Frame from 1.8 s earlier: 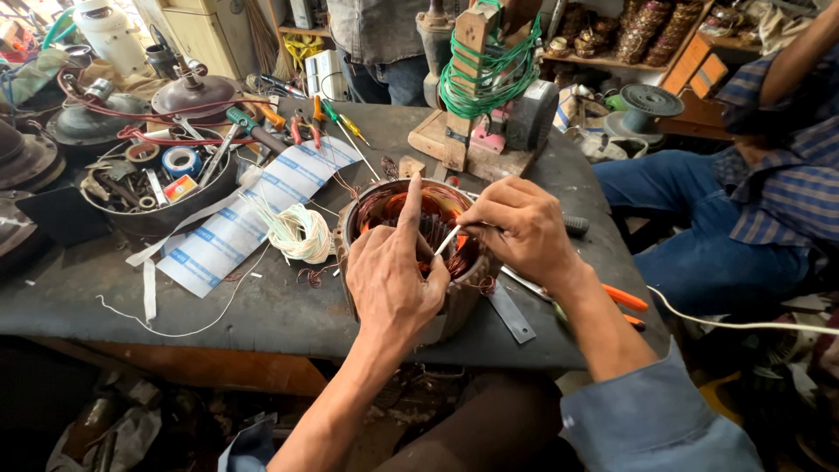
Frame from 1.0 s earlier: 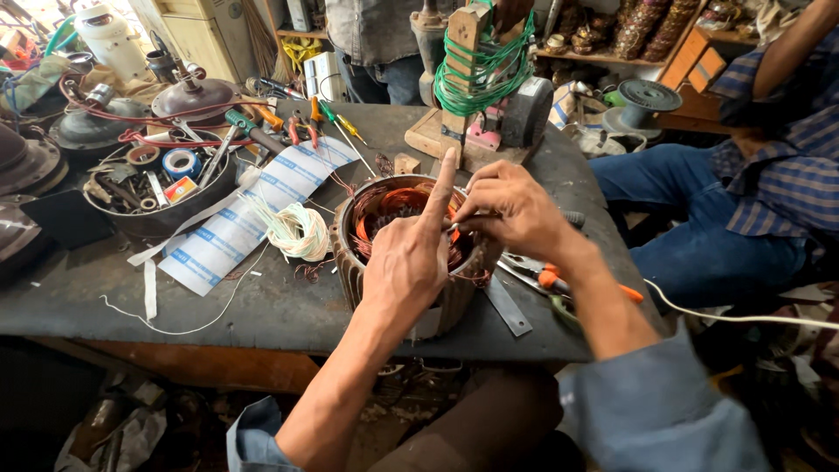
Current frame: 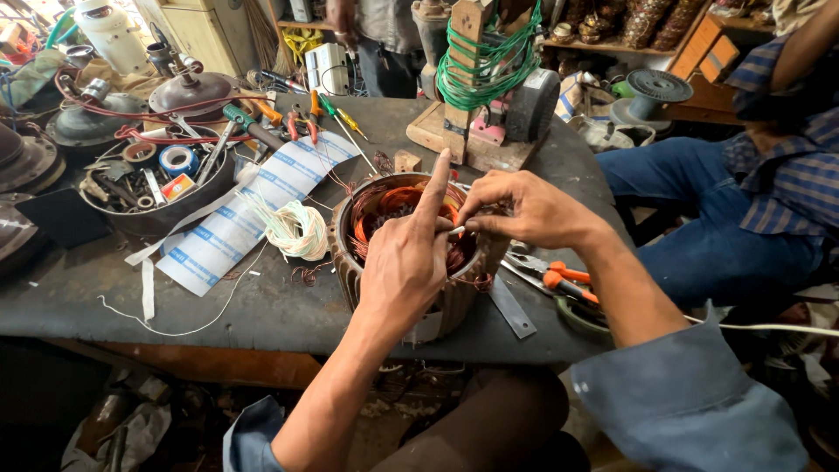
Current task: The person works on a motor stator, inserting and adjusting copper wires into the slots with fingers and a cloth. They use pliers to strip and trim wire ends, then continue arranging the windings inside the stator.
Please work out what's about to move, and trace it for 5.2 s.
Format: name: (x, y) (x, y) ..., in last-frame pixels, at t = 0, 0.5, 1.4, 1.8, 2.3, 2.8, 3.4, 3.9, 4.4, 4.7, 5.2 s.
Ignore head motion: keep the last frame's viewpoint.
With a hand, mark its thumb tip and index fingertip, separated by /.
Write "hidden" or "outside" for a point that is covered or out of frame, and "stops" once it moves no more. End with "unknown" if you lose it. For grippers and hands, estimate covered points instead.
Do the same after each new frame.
motor stator with copper windings: (413, 254) (415, 256) (416, 262) (414, 244) (407, 237) (404, 260) (411, 259) (411, 260) (412, 265) stops
white-sleeved copper wire lead: (458, 231) (463, 230) hidden hidden hidden (438, 241) (441, 240) (441, 244) (437, 253) (438, 246) (444, 242)
left hand: (444, 236)/(437, 153) (454, 237)/(442, 151) (475, 258)/(461, 162) (456, 241)/(464, 173) (474, 233)/(478, 205) (430, 255)/(416, 178) (432, 259)/(412, 171) (432, 258)/(409, 165) (431, 265)/(411, 169) stops
right hand: (471, 232)/(464, 221) (475, 230)/(472, 219) (477, 229)/(473, 219) (496, 228)/(497, 216) (476, 225)/(474, 212) (466, 236)/(462, 218) (457, 245)/(455, 219) (469, 231)/(449, 223) (458, 244)/(447, 239) (472, 237)/(452, 228) (464, 236)/(464, 223)

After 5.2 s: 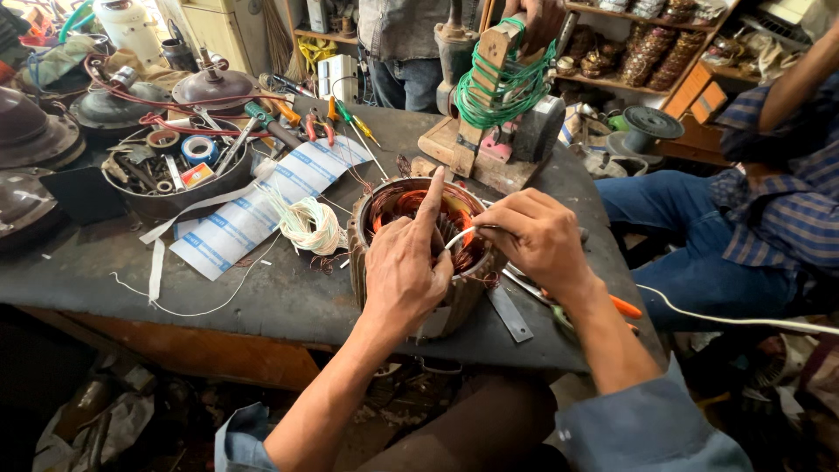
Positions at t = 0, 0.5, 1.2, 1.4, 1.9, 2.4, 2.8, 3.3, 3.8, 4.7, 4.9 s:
white-sleeved copper wire lead: (459, 236) (459, 232) (468, 224) (467, 224) (471, 223) stops
left hand: (441, 253)/(433, 167) (465, 239)/(452, 157) (453, 230)/(465, 157) (455, 233)/(464, 159) (455, 233)/(466, 158) (459, 233)/(467, 157) (464, 226)/(464, 153) (470, 223)/(470, 149) (473, 226)/(480, 148) (465, 222)/(469, 140) (467, 222)/(475, 140)

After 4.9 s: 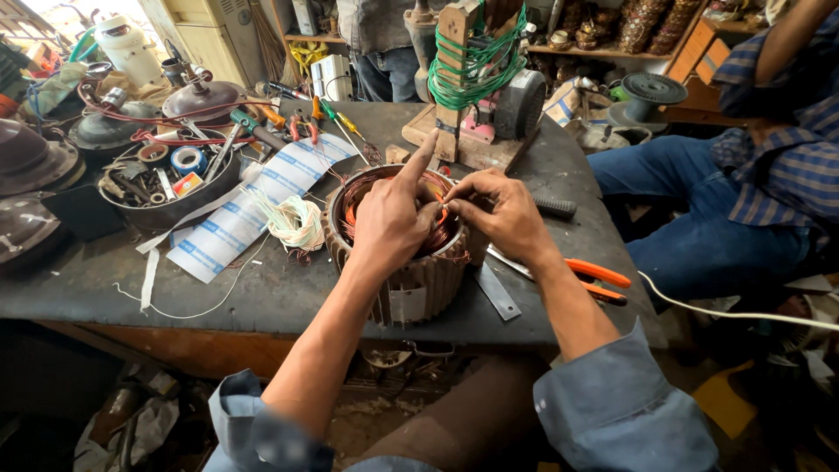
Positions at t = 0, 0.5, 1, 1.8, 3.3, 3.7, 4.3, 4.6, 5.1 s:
white-sleeved copper wire lead: (444, 206) (445, 207) (446, 206) (446, 208) (420, 225) (418, 231) (418, 231) (423, 223) (425, 221)
left hand: (435, 208)/(431, 126) (438, 208)/(434, 128) (440, 210)/(437, 129) (439, 210)/(431, 131) (411, 237)/(392, 159) (416, 238)/(389, 158) (411, 239)/(389, 164) stops
right hand: (449, 208)/(450, 197) (449, 208)/(446, 207) (449, 210)/(449, 208) (453, 208)/(449, 202) (446, 228)/(426, 214) (437, 220)/(427, 215) (448, 222)/(428, 213) (449, 219)/(442, 206) (454, 212)/(447, 187)

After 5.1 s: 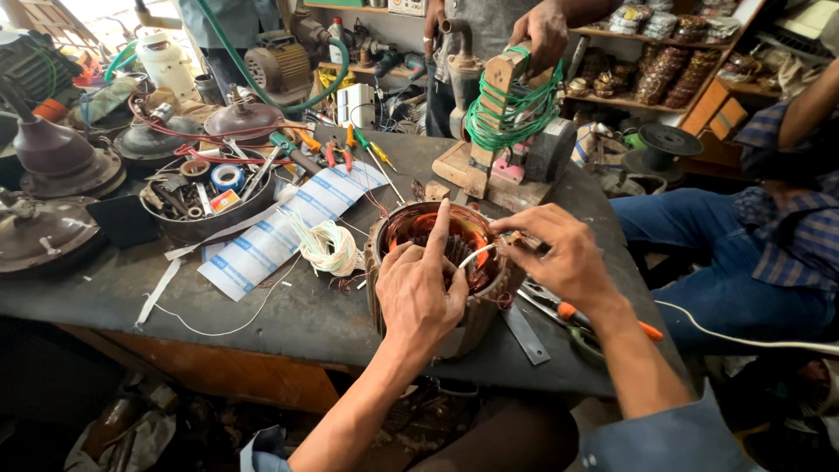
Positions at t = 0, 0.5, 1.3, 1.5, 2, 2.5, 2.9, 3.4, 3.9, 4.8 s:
right hand: (501, 250)/(497, 225) (484, 255)/(480, 242) (495, 257)/(474, 251) (496, 260)/(485, 235) (491, 256)/(486, 244) (485, 260)/(482, 243) (488, 262)/(477, 250) (502, 256)/(494, 237) (497, 254)/(494, 243) (485, 264)/(481, 244)

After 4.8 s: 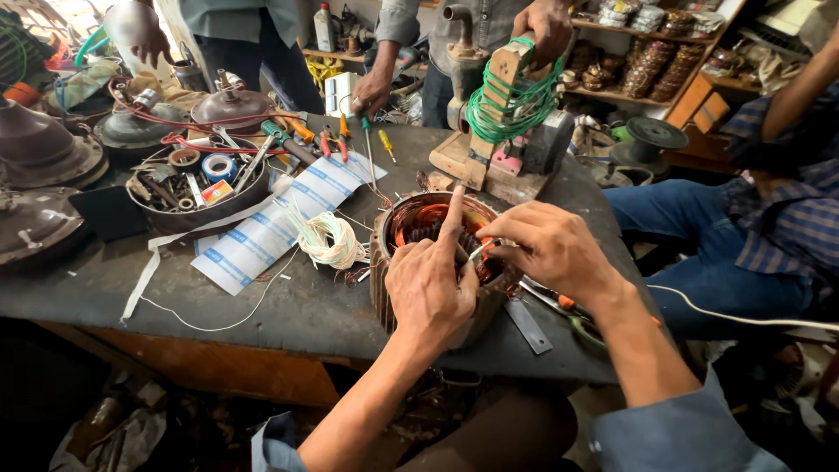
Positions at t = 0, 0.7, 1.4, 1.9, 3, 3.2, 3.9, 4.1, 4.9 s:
left hand: (467, 267)/(452, 189) (474, 267)/(461, 188) (476, 257)/(471, 186) (478, 257)/(466, 185) (484, 249)/(468, 265) (481, 250)/(467, 265) (481, 252)/(468, 266) (482, 250)/(467, 267) (469, 266)/(456, 277)
right hand: (491, 255)/(487, 236) (494, 249)/(489, 235) (496, 250)/(496, 236) (499, 247)/(500, 235) (500, 247)/(498, 234) (496, 245)/(498, 235) (492, 250)/(500, 235) (489, 250)/(503, 239) (490, 247)/(481, 242)

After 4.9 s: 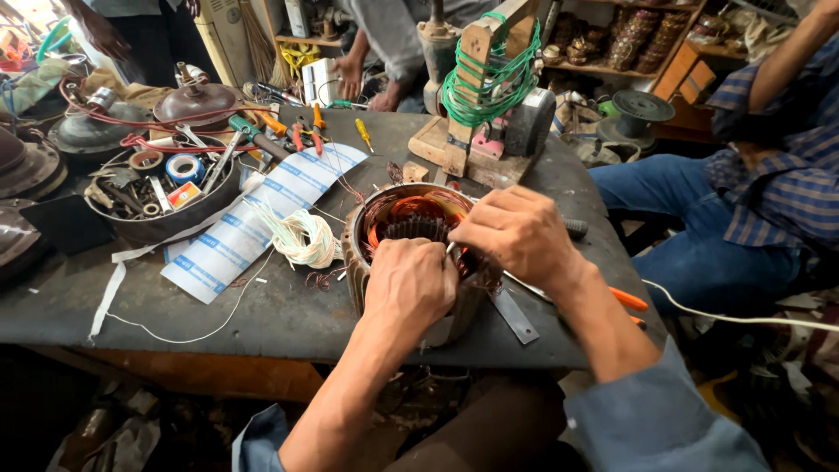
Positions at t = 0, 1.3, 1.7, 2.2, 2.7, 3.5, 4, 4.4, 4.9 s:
left hand: (449, 260)/(436, 273) (454, 254)/(442, 270) (454, 253)/(440, 271) (455, 254)/(438, 270) (451, 251)/(442, 261) (453, 254)/(437, 272) (456, 262)/(450, 223) (451, 288)/(422, 254) (453, 289)/(426, 264)
right hand: (469, 240)/(459, 235) (463, 252)/(459, 235) (465, 242)/(461, 231) (478, 239)/(473, 223) (467, 251)/(449, 237) (468, 238)/(467, 227) (482, 241)/(468, 224) (476, 247)/(477, 233) (472, 251)/(468, 241)

